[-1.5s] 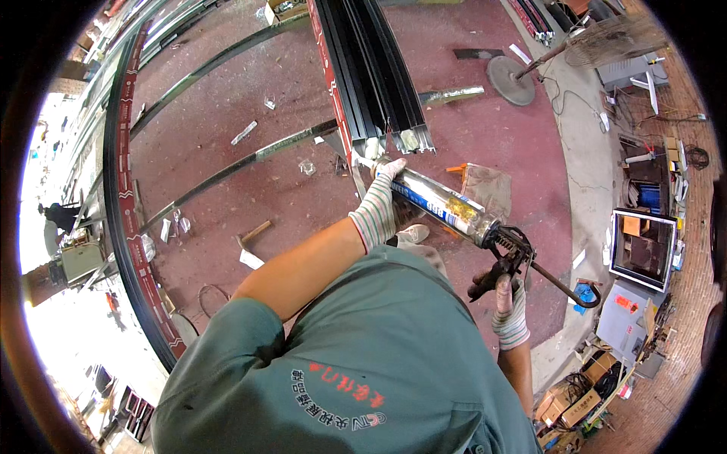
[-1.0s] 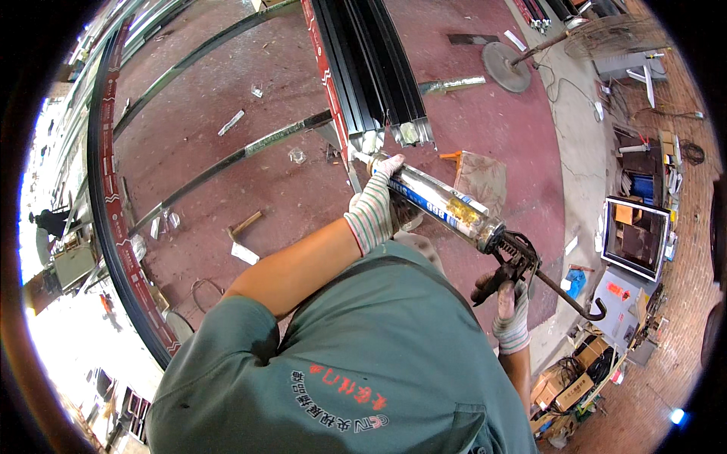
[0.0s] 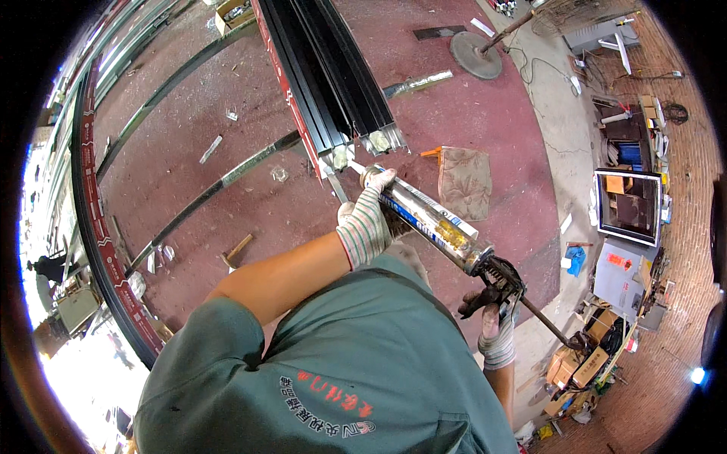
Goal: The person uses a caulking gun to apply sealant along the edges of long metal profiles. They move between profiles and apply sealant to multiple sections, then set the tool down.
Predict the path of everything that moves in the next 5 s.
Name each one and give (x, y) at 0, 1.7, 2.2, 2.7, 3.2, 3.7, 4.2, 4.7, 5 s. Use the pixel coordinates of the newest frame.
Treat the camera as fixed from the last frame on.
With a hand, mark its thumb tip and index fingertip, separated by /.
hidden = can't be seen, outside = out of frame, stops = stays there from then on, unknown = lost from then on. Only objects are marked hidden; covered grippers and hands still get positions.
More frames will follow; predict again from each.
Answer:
caulking gun with sealant cartridge: (457, 244) (431, 260) (425, 255) (422, 257) (422, 258) (445, 252) (448, 247) stops
left hand: (388, 172)/(395, 190) (395, 182)/(410, 195) (388, 177)/(412, 192) (387, 175)/(415, 193) (390, 178)/(414, 196) (412, 167)/(434, 189) (414, 164)/(436, 185) (417, 160)/(438, 183) (422, 164)/(440, 188)
right hand: (495, 298)/(481, 288) (438, 341)/(459, 306) (443, 329)/(458, 301) (443, 325)/(458, 300) (445, 322)/(457, 302) (460, 319)/(472, 303) (456, 324)/(475, 300) (465, 319)/(485, 289) (479, 326)/(484, 299)

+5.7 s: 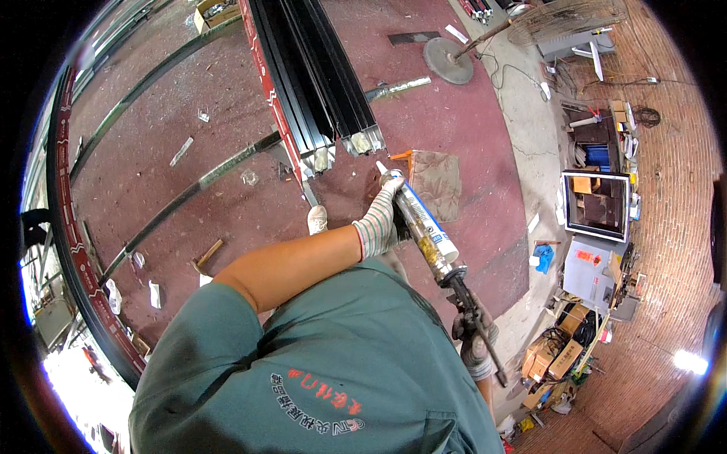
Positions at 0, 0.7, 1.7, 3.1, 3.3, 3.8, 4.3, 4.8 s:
caulking gun with sealant cartridge: (436, 246) (430, 218) (367, 99) (367, 99) (367, 99) (367, 99) (367, 99) hidden
left hand: (402, 175)/(413, 196) (286, 253)/(296, 252) (333, 382)/(336, 375) (342, 432)/(343, 428) (362, 429)/(361, 426) (336, 438)/(340, 433) outside (233, 453)/(236, 450)
right hand: (479, 322)/(470, 289) (460, 237)/(457, 245) (373, 194)/(374, 195) (273, 394)/(273, 384) (284, 440)/(283, 432) outside outside/(204, 446) (170, 438)/(169, 434)

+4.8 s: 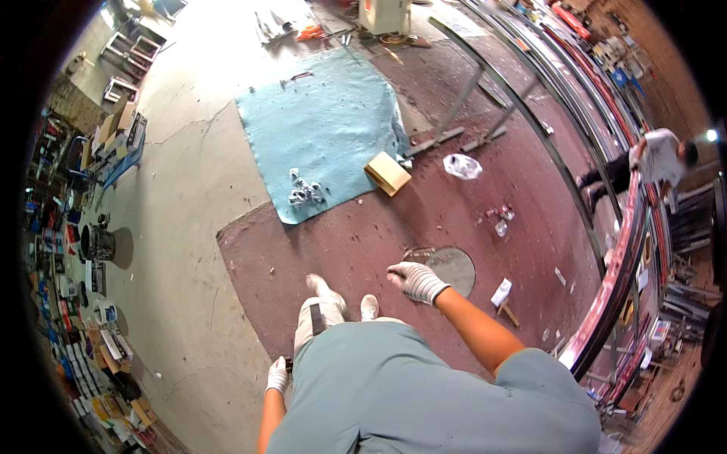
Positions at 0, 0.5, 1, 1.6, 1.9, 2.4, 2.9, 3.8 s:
left hand: (282, 357)/(287, 360) (226, 202)/(229, 207) (258, 94)/(259, 102) (307, 26)/(302, 32) outside (359, 12)/(351, 20) outside outside
right hand: (391, 277)/(391, 271) (357, 145)/(356, 145) (385, 62)/(392, 65) (406, 7)/(407, 9) (418, 0)/(419, 3) outside outside outside

